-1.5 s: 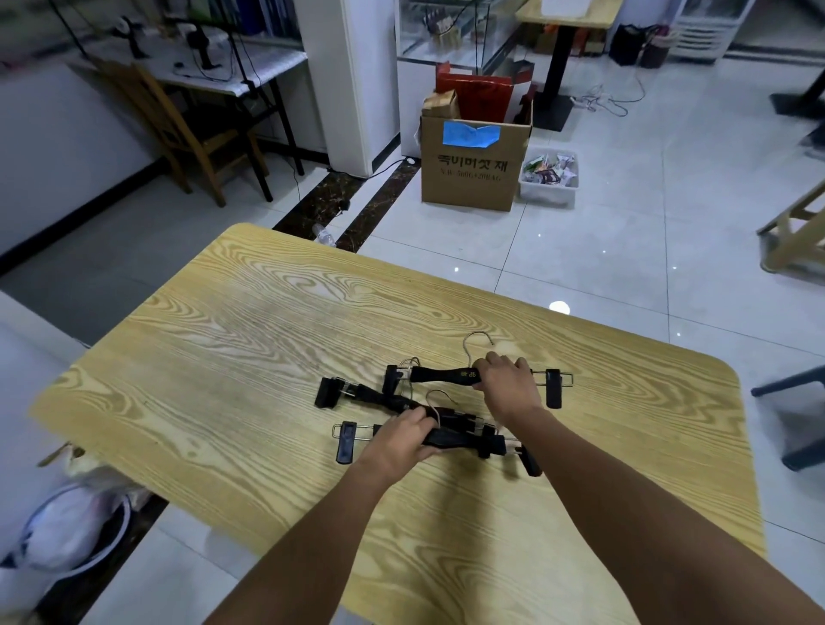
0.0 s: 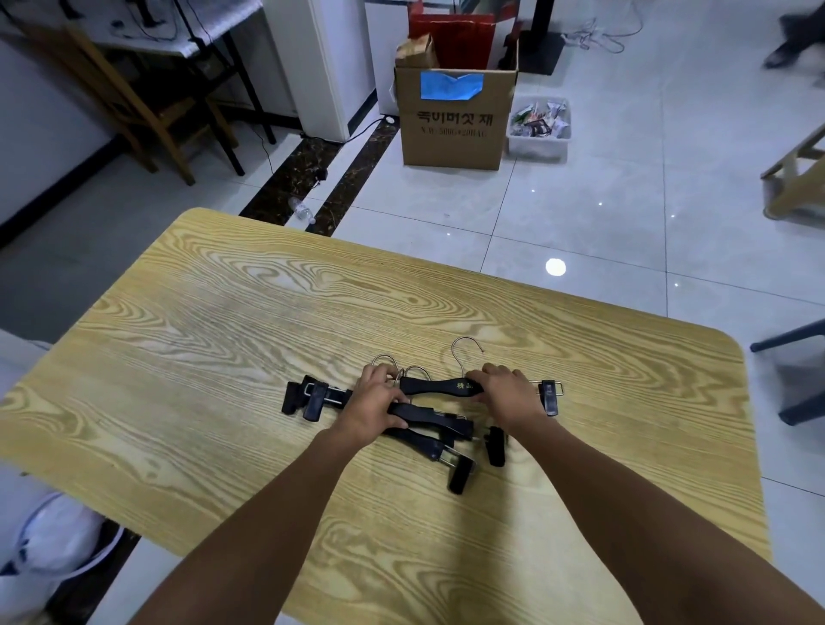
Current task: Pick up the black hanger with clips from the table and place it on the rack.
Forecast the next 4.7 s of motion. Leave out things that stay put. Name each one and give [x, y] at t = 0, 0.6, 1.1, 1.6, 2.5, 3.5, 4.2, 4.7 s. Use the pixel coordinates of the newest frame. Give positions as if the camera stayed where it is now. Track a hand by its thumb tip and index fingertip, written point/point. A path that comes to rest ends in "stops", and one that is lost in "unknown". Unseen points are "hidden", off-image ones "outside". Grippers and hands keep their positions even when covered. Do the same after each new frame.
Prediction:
black clip hanger: [467, 387] [460, 384] [461, 389] [464, 393] [485, 367] [448, 397] [355, 450] outside
black clip hanger: [401, 412] [399, 420] [400, 439] [396, 445] [396, 445] [386, 466] [298, 602] outside
left hand: [409, 420]/[408, 396] [403, 433]/[402, 411] [409, 439]/[401, 417] [418, 382]/[402, 371] [386, 383]/[379, 380] [383, 466]/[394, 440] [305, 603]/[309, 562] outside
right hand: [488, 393]/[469, 368] [477, 384]/[460, 368] [474, 393]/[465, 376] [483, 399]/[468, 377] [495, 378]/[495, 364] [443, 405]/[453, 382] [345, 478]/[362, 429] outside

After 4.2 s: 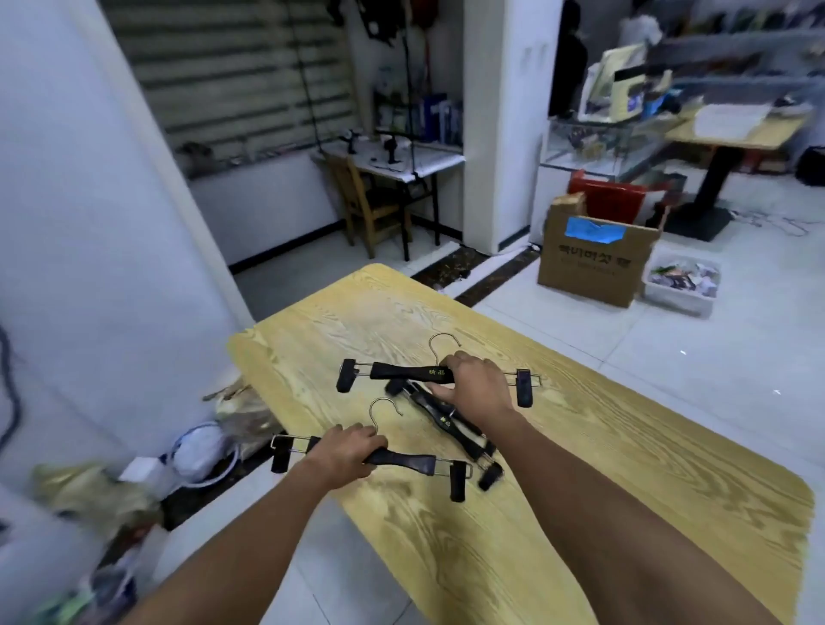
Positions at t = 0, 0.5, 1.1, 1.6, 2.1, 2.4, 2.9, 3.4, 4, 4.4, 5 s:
black clip hanger: [436, 374] [312, 397] outside hidden hidden hidden hidden hidden hidden hidden hidden
black clip hanger: [370, 455] [200, 536] outside hidden hidden hidden hidden hidden hidden hidden hidden
left hand: [373, 457]/[382, 443] [211, 545]/[211, 527] outside unknown
right hand: [426, 381]/[443, 369] [293, 425]/[315, 397] outside unknown

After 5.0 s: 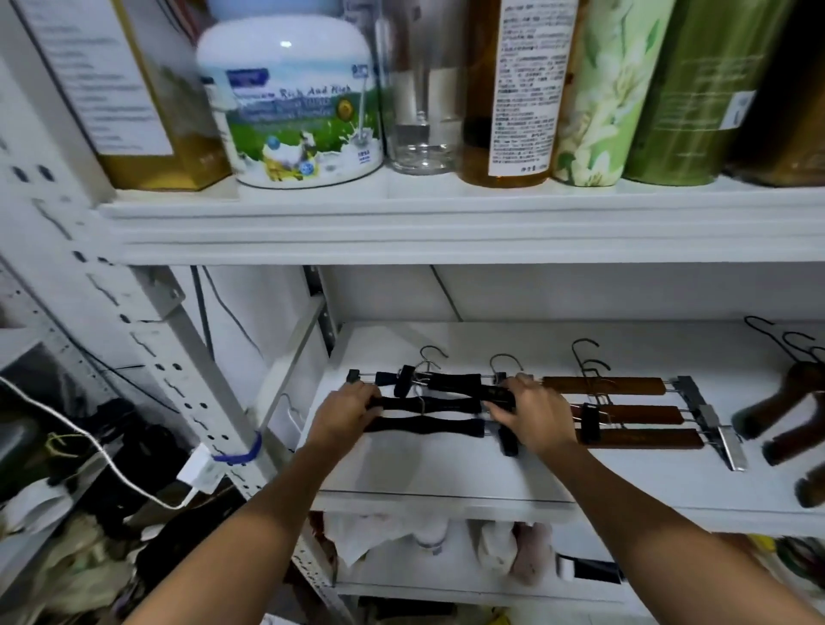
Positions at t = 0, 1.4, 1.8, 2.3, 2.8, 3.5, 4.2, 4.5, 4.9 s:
black clip hanger: [495, 393] [434, 406] [442, 400] [440, 379] [440, 379] hidden hidden hidden hidden
black clip hanger: [420, 424] [424, 421] [441, 407] [441, 407] [441, 407] hidden hidden hidden hidden
left hand: [379, 402]/[377, 396] [403, 411]/[401, 383] [427, 389]/[432, 354] [627, 398]/[638, 357] outside unknown
right hand: [486, 398]/[502, 384] [415, 411]/[444, 382] [438, 399]/[452, 366] [685, 416]/[687, 388] outside unknown

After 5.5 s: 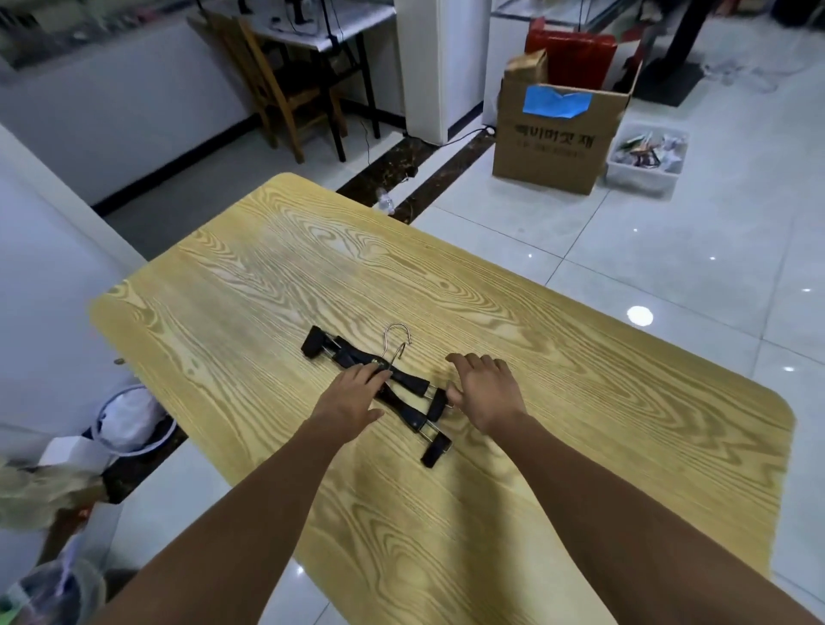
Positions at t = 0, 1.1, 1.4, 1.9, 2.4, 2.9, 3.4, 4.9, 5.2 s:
black clip hanger: [382, 392] [365, 412] [364, 423] [364, 415] [367, 407] [346, 401] [284, 384] hidden hidden
black clip hanger: [380, 366] [380, 366] [369, 396] [373, 386] [380, 391] [397, 374] [397, 312] hidden hidden
left hand: [384, 404]/[387, 361] [365, 410]/[375, 384] [365, 423]/[372, 398] [367, 414]/[372, 392] [367, 405]/[376, 381] [347, 402]/[359, 370] [287, 390]/[282, 368] unknown
right hand: [447, 379]/[450, 354] [430, 348]/[434, 328] [391, 410]/[397, 391] [389, 396]/[392, 386] [398, 395]/[396, 395] [404, 380]/[413, 377] [394, 320]/[424, 314] unknown

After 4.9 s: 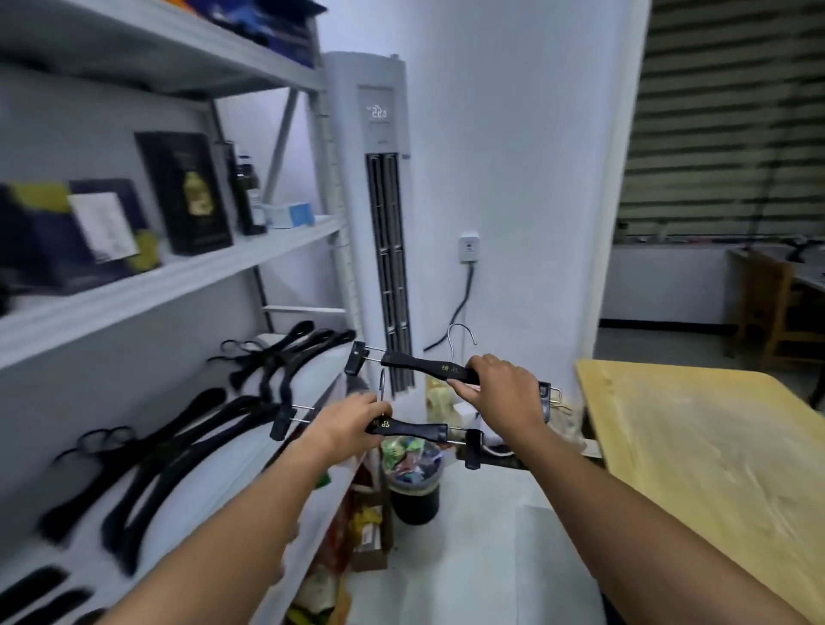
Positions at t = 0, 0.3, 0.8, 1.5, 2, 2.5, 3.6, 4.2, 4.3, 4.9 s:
black clip hanger: [380, 425] [243, 510] outside hidden hidden hidden hidden hidden hidden hidden
black clip hanger: [450, 371] [331, 433] outside hidden hidden hidden hidden hidden hidden hidden
left hand: [383, 431]/[389, 411] [243, 520]/[257, 485] outside unknown
right hand: [448, 378]/[472, 378] [318, 450]/[355, 437] outside/[14, 616] unknown

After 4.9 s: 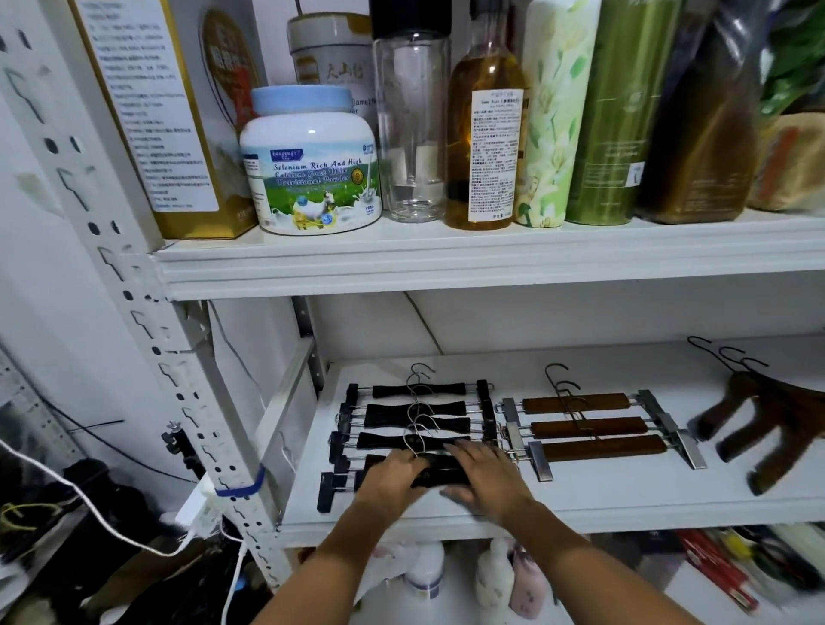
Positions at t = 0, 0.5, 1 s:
left hand: [426, 481]/[426, 456] [427, 474]/[421, 436] [426, 463]/[418, 428]

